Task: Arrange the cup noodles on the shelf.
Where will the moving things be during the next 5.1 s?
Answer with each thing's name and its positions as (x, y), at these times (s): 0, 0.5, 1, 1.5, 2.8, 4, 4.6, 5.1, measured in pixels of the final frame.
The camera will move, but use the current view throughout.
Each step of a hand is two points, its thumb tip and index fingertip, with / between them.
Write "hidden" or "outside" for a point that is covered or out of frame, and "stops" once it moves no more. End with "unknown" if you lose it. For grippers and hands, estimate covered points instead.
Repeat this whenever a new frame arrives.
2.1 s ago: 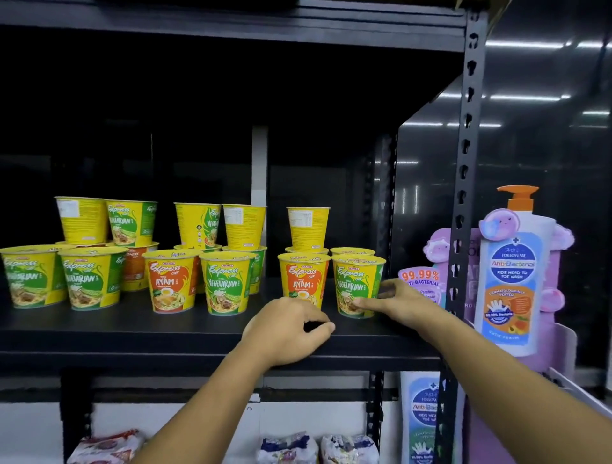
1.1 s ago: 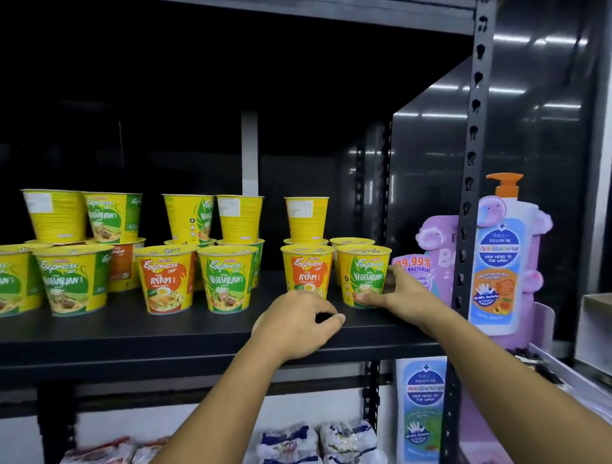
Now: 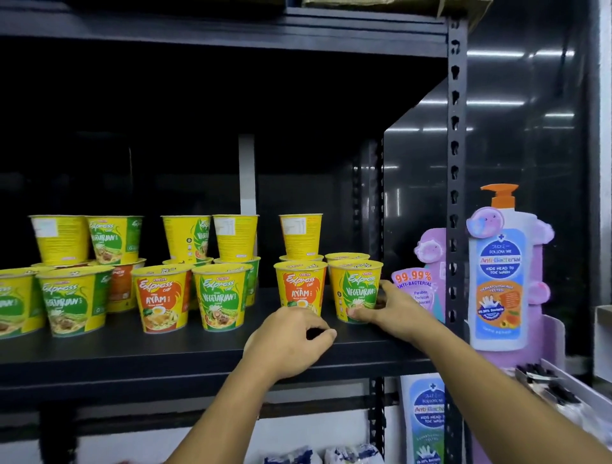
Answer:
green and yellow vegetarian noodle cup: (355, 291) (355, 291) (355, 290) (356, 292) (356, 294) (354, 292) (382, 291) (397, 289)
orange and yellow Ayam noodle cup: (300, 287) (301, 293) (302, 291) (294, 281) (356, 239) (353, 237) (380, 237) (395, 236)
left hand: (334, 327)/(329, 328) (300, 297)/(283, 292) (316, 300)/(287, 255) (308, 281)/(285, 252) (371, 239)/(348, 210) (357, 303)/(339, 277) (394, 299)/(374, 276) (411, 297)/(388, 273)
right hand: (348, 313)/(362, 289) (353, 310)/(373, 279) (351, 312)/(364, 289) (349, 311)/(363, 289) (350, 309)/(359, 285) (383, 328)/(394, 347) (390, 336)/(385, 328) (391, 335)/(385, 325)

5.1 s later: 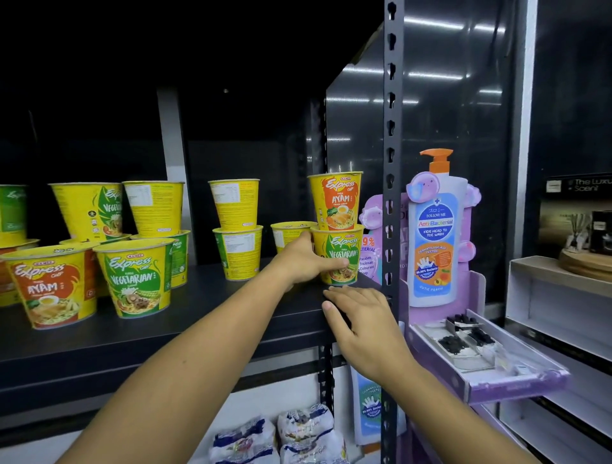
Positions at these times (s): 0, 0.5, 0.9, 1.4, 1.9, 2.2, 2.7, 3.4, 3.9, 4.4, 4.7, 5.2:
orange and yellow Ayam noodle cup: (54, 285) (54, 285) (54, 285) (54, 285) (54, 285) (54, 285) (54, 285) (50, 285) (23, 214) (125, 212) (123, 212) (111, 211)
left hand: (350, 263)/(329, 240) (345, 264)/(332, 245) (288, 298)/(287, 289) (234, 307)/(233, 296) (126, 329)/(130, 325) (78, 331)/(81, 331) (39, 323)/(17, 342) (59, 292)/outside (40, 215)/outside (135, 209)/(94, 168) (134, 212)/(92, 171) (91, 272)/(74, 225)
right hand: (327, 303)/(324, 293) (328, 303)/(323, 294) (325, 300)/(320, 294) (255, 305)/(252, 297) (182, 315)/(187, 308) (155, 314)/(174, 306) (121, 317)/(158, 304) (109, 311)/(157, 292) (109, 313)/(156, 290) (111, 312)/(156, 290) stops

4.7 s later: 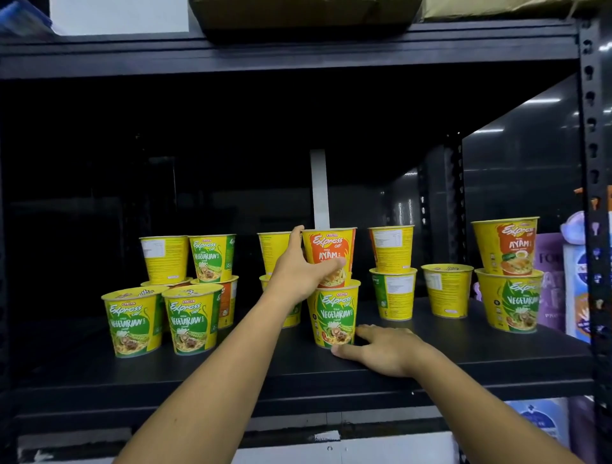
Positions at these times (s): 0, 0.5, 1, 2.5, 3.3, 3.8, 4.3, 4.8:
green and yellow vegetarian noodle cup: (334, 315) (333, 314) (333, 315) (460, 321) (458, 307) (458, 306) (461, 305) (465, 305)
orange and yellow Ayam noodle cup: (329, 257) (328, 257) (329, 259) (456, 256) (454, 251) (454, 251) (455, 251) (460, 250)
left hand: (345, 258)/(302, 224) (325, 308)/(292, 267) (316, 348)/(302, 335) (430, 333)/(408, 308) (476, 309)/(444, 282) (471, 318)/(446, 290) (474, 316)/(445, 287) (485, 319)/(442, 334)
right hand: (332, 343)/(346, 326) (332, 342)/(345, 326) (336, 340)/(344, 319) (451, 335)/(463, 321) (488, 343)/(483, 339) (505, 342)/(493, 340) stops

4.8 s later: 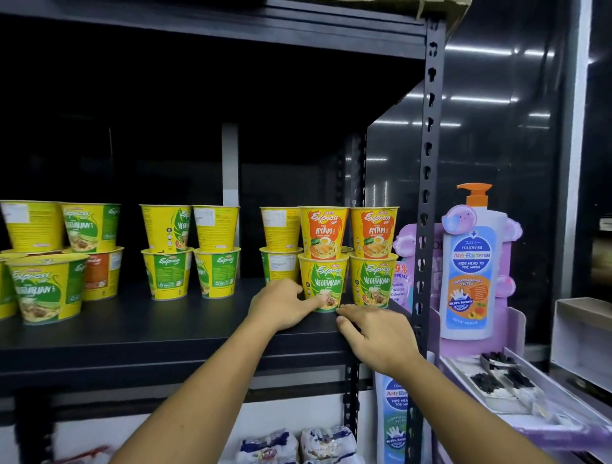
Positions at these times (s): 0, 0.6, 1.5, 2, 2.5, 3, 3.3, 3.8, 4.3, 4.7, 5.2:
green and yellow vegetarian noodle cup: (49, 288) (49, 288) (49, 288) (49, 288) (52, 287) (51, 288) (47, 288) (40, 294) (45, 293) (40, 291) (35, 292)
green and yellow vegetarian noodle cup: (7, 289) (7, 289) (7, 289) (7, 289) outside outside outside (60, 231) (54, 231) (68, 232) (62, 232)
left hand: (331, 295)/(305, 308) (299, 316)/(299, 314) (110, 332)/(118, 328) outside outside outside outside (37, 242)/(17, 214) (27, 247)/(24, 225) (7, 304)/(31, 278) (4, 323)/(32, 326)
right hand: (342, 316)/(338, 313) (341, 316)/(332, 316) (139, 333)/(142, 318) (33, 324)/(81, 303) outside/(66, 280) (4, 311)/(66, 277) (1, 311)/(65, 278) outside/(57, 280) (2, 312)/(62, 279) (14, 312)/(73, 269) outside/(66, 271)

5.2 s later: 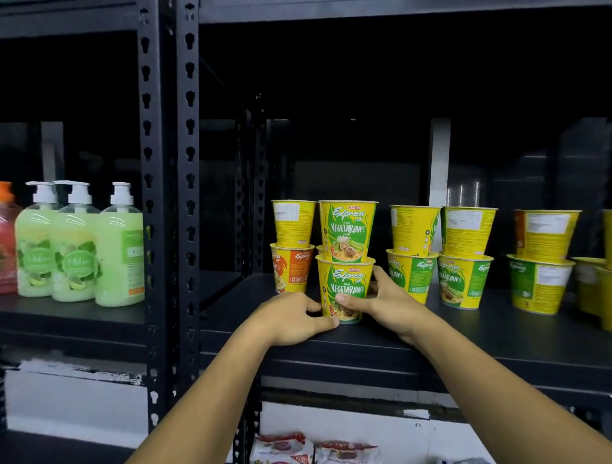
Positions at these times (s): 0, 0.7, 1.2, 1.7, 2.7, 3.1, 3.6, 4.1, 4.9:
green and yellow vegetarian noodle cup: (344, 289) (482, 314) outside outside outside outside outside outside hidden
green and yellow vegetarian noodle cup: (347, 232) (482, 239) outside outside outside outside outside outside hidden
left hand: (342, 318)/(332, 320) (438, 333)/(426, 320) (591, 354)/(561, 336) outside/(609, 337) outside/(604, 337) outside/(610, 340) outside/(608, 351) (566, 345)/(541, 344) (352, 320)/(341, 314)
right hand: (335, 300)/(350, 270) (467, 321)/(479, 289) outside outside outside outside outside (600, 349)/(573, 341) (373, 322)/(368, 306)

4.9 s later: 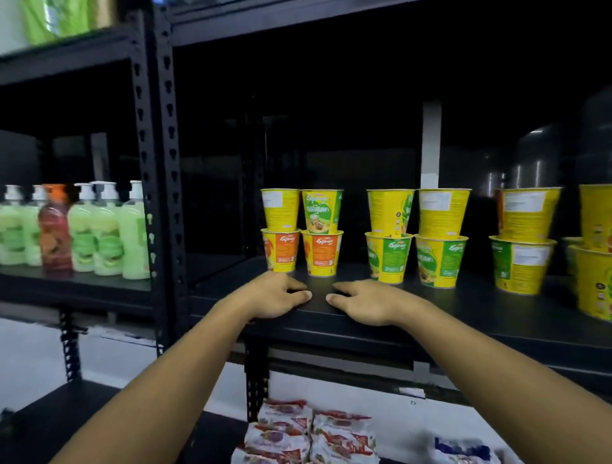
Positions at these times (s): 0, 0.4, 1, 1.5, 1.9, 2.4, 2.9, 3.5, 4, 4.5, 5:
orange and yellow Ayam noodle cup: (281, 250) (281, 250) (281, 251) (275, 254) (284, 265) (289, 266) (290, 266) stops
green and yellow vegetarian noodle cup: (280, 209) (280, 209) (280, 209) (274, 210) (284, 211) (289, 211) stops
left hand: (311, 291)/(309, 288) (273, 284)/(273, 280) (289, 250)/(269, 235) (285, 250)/(265, 235) (288, 270)/(278, 243) (282, 281)/(280, 250) (286, 282)/(286, 260) (282, 291)/(289, 272) (283, 291)/(291, 278) stops
right hand: (325, 293)/(333, 282) (287, 290)/(299, 279) (288, 290)/(296, 279) (287, 289)/(296, 278) (288, 291)/(294, 264) (291, 294)/(300, 270) (290, 292)/(301, 279) (289, 292)/(299, 279) (300, 233)/(321, 219) (270, 219)/(299, 205) (276, 222)/(297, 209)

